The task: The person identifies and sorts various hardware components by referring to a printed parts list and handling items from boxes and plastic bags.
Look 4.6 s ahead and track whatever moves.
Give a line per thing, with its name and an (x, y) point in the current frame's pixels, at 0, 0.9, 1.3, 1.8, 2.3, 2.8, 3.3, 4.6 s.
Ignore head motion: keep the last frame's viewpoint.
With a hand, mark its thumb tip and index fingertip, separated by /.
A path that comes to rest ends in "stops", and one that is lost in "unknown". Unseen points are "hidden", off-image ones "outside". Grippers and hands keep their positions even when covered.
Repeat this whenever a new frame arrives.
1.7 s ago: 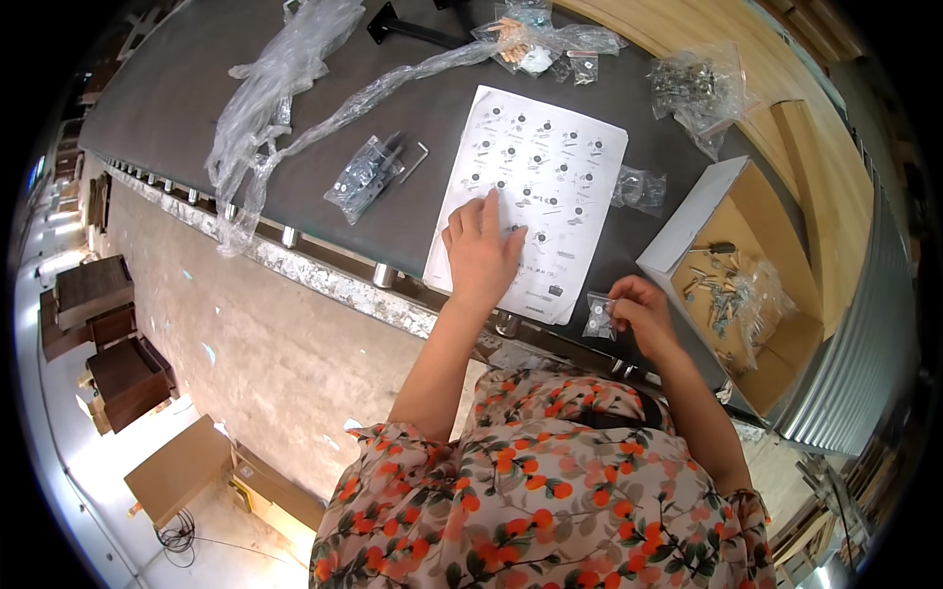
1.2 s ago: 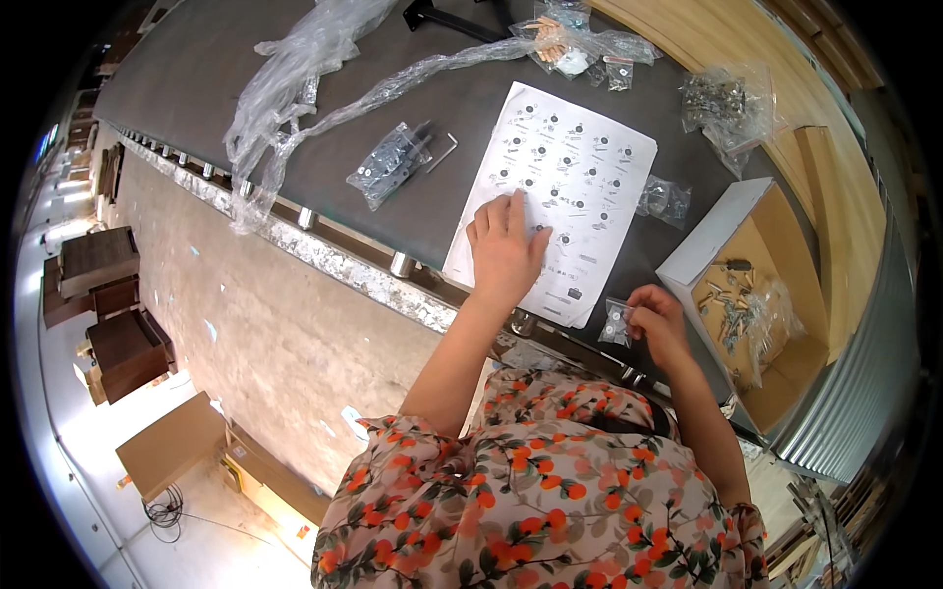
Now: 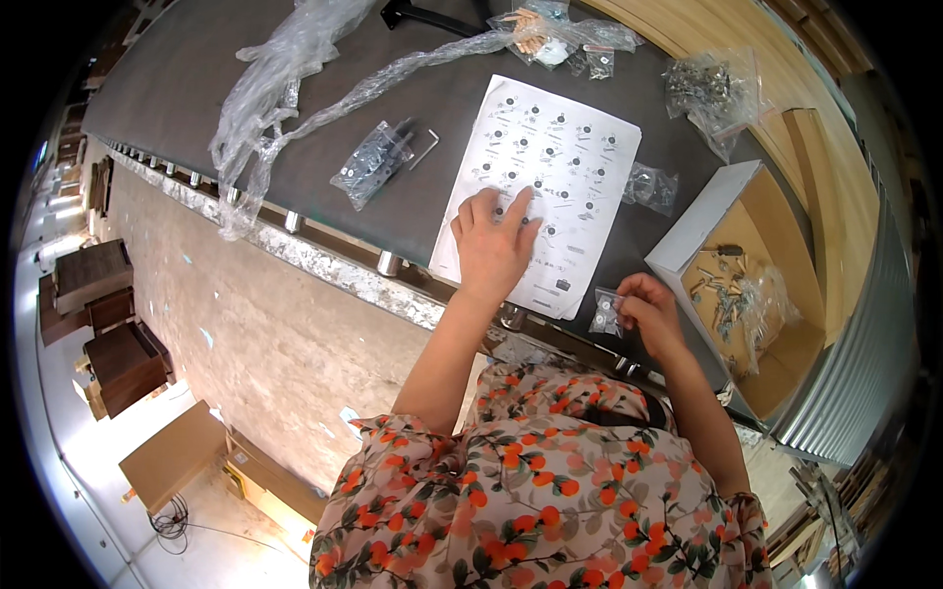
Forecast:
left hand: (535, 225)/(528, 192) (506, 243)/(503, 225) (504, 298)/(504, 286) (535, 287)/(542, 249) (535, 270)/(513, 233) (521, 258)/(495, 224) (527, 266)/(522, 233) (501, 211)/(478, 174)

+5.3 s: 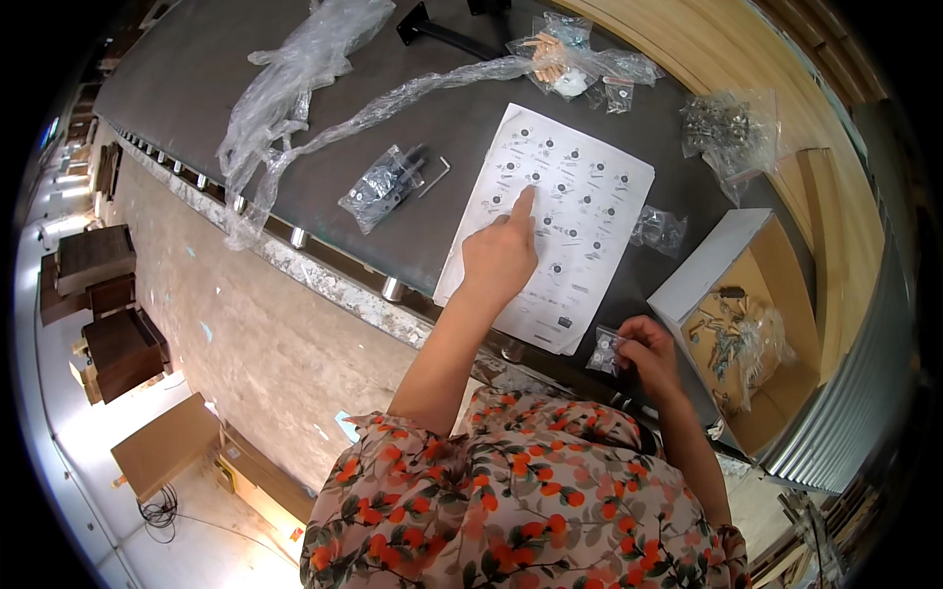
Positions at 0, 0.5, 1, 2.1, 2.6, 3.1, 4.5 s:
small clear bag of white parts: (606, 350) (604, 351) (603, 351) (603, 346) (601, 354) (610, 370) (699, 326)
left hand: (530, 225)/(527, 190) (553, 234)/(556, 202) (566, 242)/(572, 212) (561, 253)/(593, 215) (516, 255)/(516, 231) outside unknown
right hand: (621, 344)/(621, 335) (618, 344)/(619, 336) (618, 344)/(617, 336) (617, 341)/(617, 334) (615, 348)/(615, 338) (624, 372)/(622, 352) (725, 331)/(721, 304)

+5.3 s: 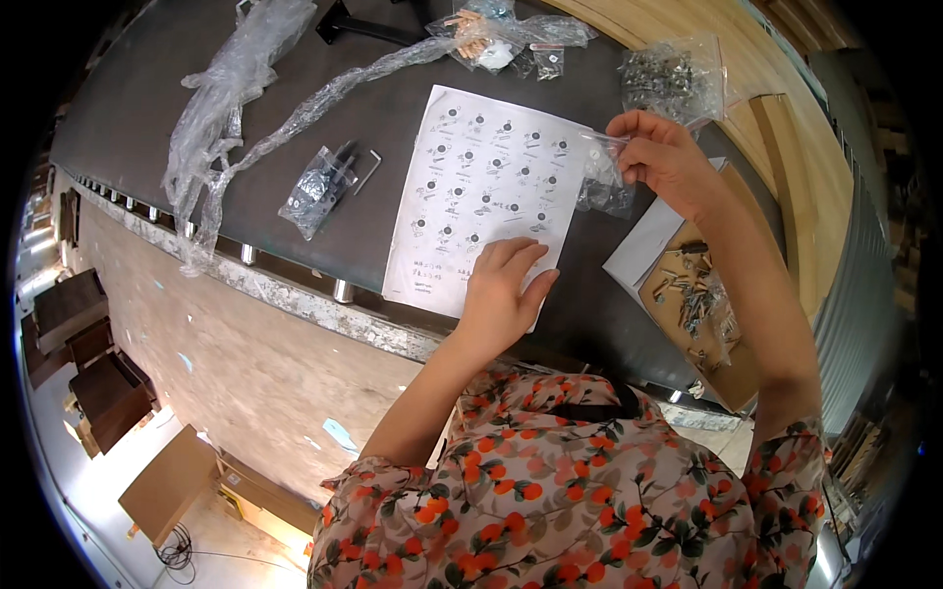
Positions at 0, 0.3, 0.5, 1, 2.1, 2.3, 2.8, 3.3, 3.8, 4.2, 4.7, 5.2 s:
small clear bag of white parts: (603, 159) (596, 174) (610, 187) (652, 265) (629, 319) (628, 317) (624, 317) (619, 319) (620, 237) (593, 78) (548, 59) (548, 59)
left hand: (547, 271)/(542, 248) (581, 260)/(582, 244) (599, 287)/(602, 277) (630, 298)/(632, 270) (610, 335)/(611, 311) (608, 337)/(609, 310) (605, 342)/(608, 308) (596, 319)/(606, 318) (555, 285)/(565, 274) (491, 267)/(500, 262) (531, 247)/(532, 240) (526, 267)/(518, 232)
right hand: (622, 151)/(609, 135) (619, 170)/(602, 151) (639, 188)/(624, 162) (682, 271)/(677, 238) (648, 311)/(638, 300) (651, 302)/(639, 293) (653, 295)/(639, 288) (637, 299)/(628, 304) (634, 223)/(625, 230) (598, 78)/(597, 77) (642, 84)/(637, 61) (756, 355)/(755, 342)

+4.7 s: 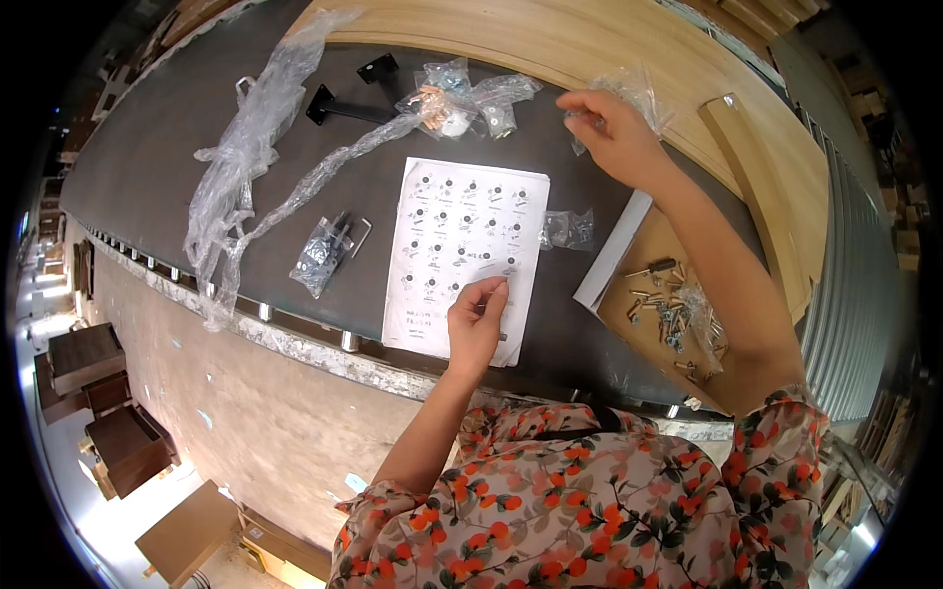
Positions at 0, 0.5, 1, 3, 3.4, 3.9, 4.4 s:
black-handled screwdriver: (656, 267) (656, 267) (656, 267) (656, 267) (650, 266) (661, 273) (723, 305)
left hand: (505, 288)/(507, 282) (507, 308)/(495, 277) (497, 274)/(481, 242) (393, 270)/(381, 274) (398, 257)/(383, 273) (394, 255)/(381, 273) (389, 255)/(372, 276)
right hand: (577, 124)/(570, 104) (746, 356)/(744, 344) (703, 423)/(708, 409) (684, 291)/(681, 267) (672, 293)/(669, 260) (676, 288)/(673, 267) (725, 319)/(729, 307)

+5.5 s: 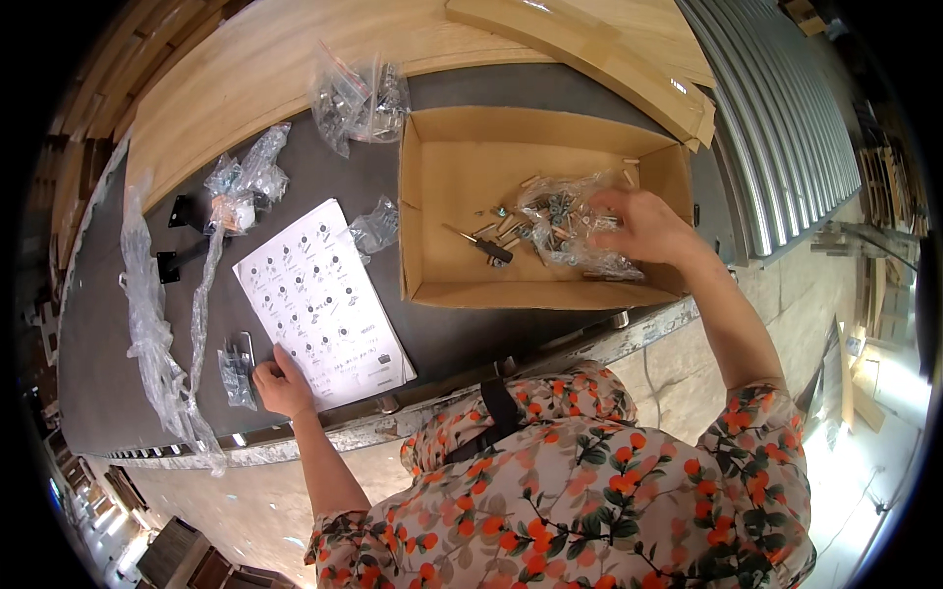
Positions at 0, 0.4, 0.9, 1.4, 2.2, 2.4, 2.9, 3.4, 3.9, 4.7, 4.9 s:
crumpled clear plastic wrapper: (573, 221) (579, 192) (529, 185) (495, 185) stops
clear zip bag of small screws: hidden hidden hidden (602, 229) (443, 347) (417, 361) (394, 354) (425, 385) (446, 370) (503, 372) (535, 369)
left hand: (278, 347)/(279, 370) (278, 348)/(278, 370) (280, 345)/(280, 367) (285, 341)/(285, 361) (370, 360)/(371, 352) (393, 361)/(411, 346) (365, 340)/(378, 339) (403, 361)/(405, 359) (435, 366)/(442, 352) (479, 377)/(481, 378) (512, 373)/(513, 373)
right hand: (596, 235)/(590, 210) (585, 181)/(591, 189) (599, 211)/(595, 189) (618, 214)/(622, 206) (450, 352)/(446, 348) (421, 364)/(422, 361) (418, 370)/(419, 361) (431, 338)/(425, 344) (461, 342)/(456, 342) (538, 364)/(532, 369) (567, 359)/(555, 356)

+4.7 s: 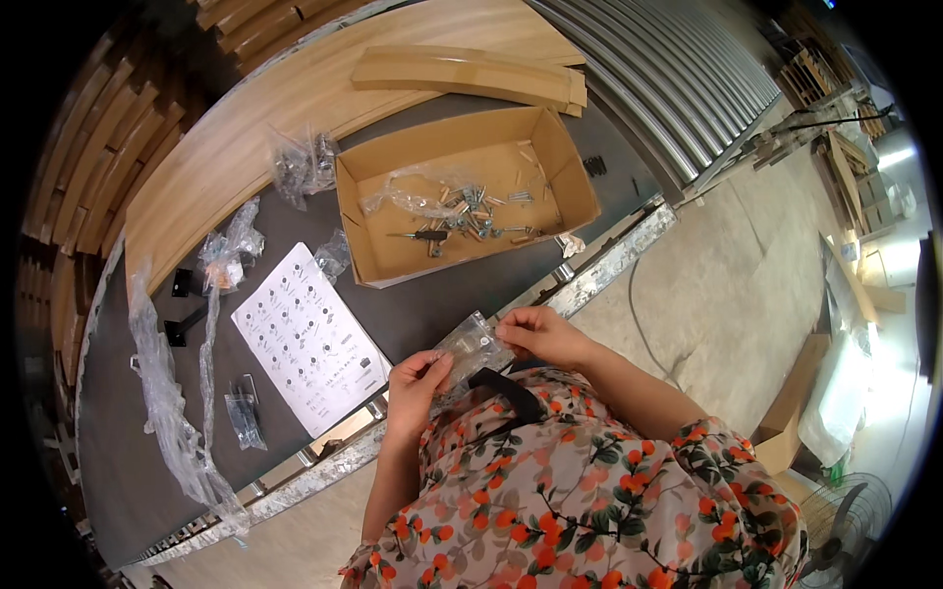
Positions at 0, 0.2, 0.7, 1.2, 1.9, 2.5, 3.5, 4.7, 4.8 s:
clear zip bag of small screws: (469, 348) (495, 336) (526, 314) (499, 298) (511, 297) (506, 298) (499, 297) (512, 290) (516, 289)
left hand: (447, 356)/(451, 359) (474, 343)/(477, 346) (532, 319)/(521, 311) (503, 316)/(503, 320) (505, 307)/(505, 307) (496, 308)/(500, 309) (506, 312)/(486, 291) (526, 301)/(509, 266) (530, 300)/(512, 264)
right hand: (497, 330)/(495, 340) (520, 317)/(511, 320) (542, 304)/(541, 303) (515, 325)/(518, 320) (516, 309)/(516, 310) (517, 298)/(519, 287) (520, 283)/(520, 282) (519, 284)/(514, 268) (519, 284)/(513, 262)

